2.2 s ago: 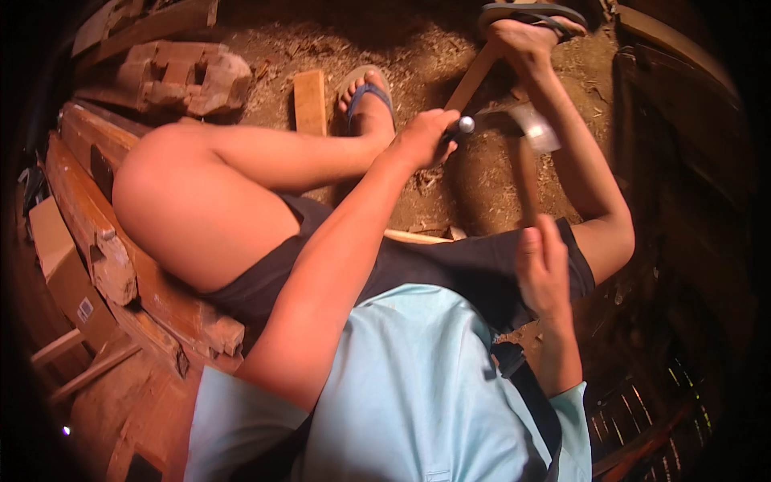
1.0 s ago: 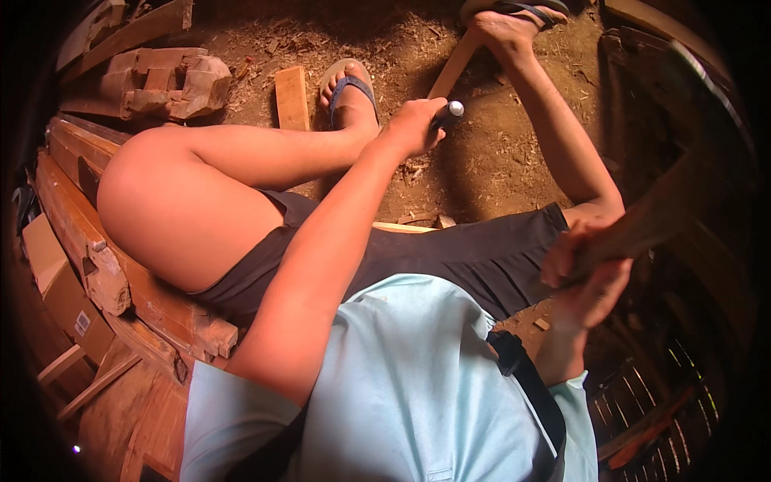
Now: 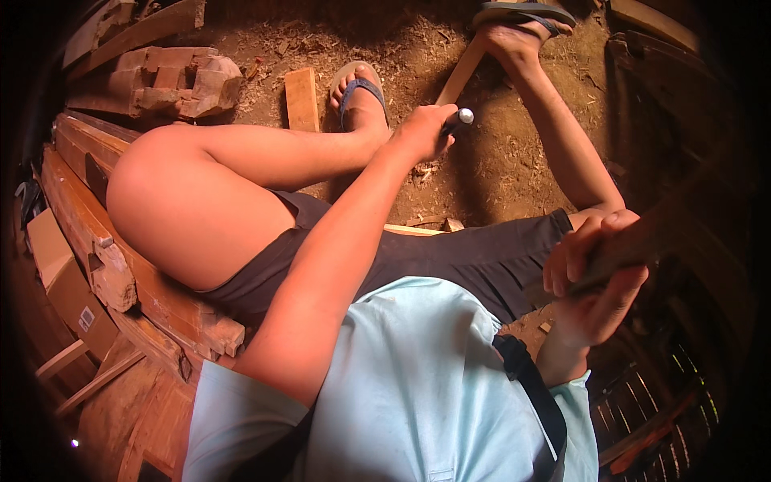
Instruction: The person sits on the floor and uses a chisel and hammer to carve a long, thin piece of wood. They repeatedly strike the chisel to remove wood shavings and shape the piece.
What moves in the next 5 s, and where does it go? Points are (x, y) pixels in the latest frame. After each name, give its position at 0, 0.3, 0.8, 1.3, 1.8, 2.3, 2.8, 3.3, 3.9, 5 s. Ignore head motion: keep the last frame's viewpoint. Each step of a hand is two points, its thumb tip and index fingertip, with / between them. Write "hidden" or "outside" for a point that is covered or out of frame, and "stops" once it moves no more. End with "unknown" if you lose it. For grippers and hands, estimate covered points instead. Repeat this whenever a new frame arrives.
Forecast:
blue-handled chisel: (454, 122) (463, 126) (440, 147) (443, 112) (449, 116) (451, 121) (453, 124) (454, 137) (458, 121) (381, 29)
claw hammer with wooden handle: (669, 223) (519, 160) (481, 184) (637, 190) (616, 144) (547, 157) (538, 167) (541, 171) (658, 212) (510, 168)
left hand: (452, 136)/(453, 120) (457, 131)/(457, 117) (439, 148)/(448, 129) (451, 126)/(452, 106) (455, 131)/(449, 116) (449, 135)/(449, 121) (450, 134)/(452, 124) (453, 132)/(454, 128) (451, 132)/(455, 120) (423, 25)/(406, 29)
right hand: (650, 279)/(601, 221) (530, 226)/(513, 225) (503, 221)/(492, 227) (634, 247)/(592, 221) (624, 223)/(569, 204) (552, 206)/(538, 208) (521, 223)/(518, 217) (531, 237)/(525, 229) (620, 261)/(597, 238) (501, 189)/(498, 180)

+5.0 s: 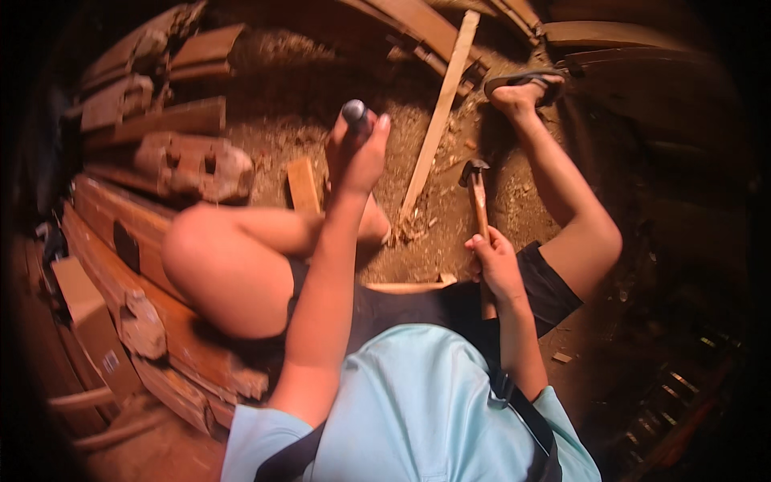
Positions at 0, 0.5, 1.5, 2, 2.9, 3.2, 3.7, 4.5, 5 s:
blue-handled chisel: (354, 127) (449, 211) (458, 249) (445, 262) (472, 246) (465, 241) (466, 231) (442, 216) (433, 207)
claw hammer with wooden handle: (482, 217) (466, 199) stops
long thin pale wood strip: (440, 118) (440, 118) (431, 99) (341, 134) (378, 226) (375, 224) (370, 231) (375, 232) (377, 235)
left hand: (383, 118)/(372, 123) (478, 220)/(473, 203) (424, 126)/(427, 124) (337, 161)/(312, 149) (404, 190)/(387, 196) (422, 173)/(394, 140) (401, 162)/(402, 167) (414, 181)/(396, 159) (411, 184)/(402, 168)
right hand: (473, 235)/(471, 229) (449, 234)/(462, 207) (450, 225)/(443, 235) (438, 237)/(428, 233) (467, 212)/(469, 197) (458, 218)/(459, 204) (460, 206)/(456, 199) (437, 195)/(437, 182) (430, 185)/(433, 167)

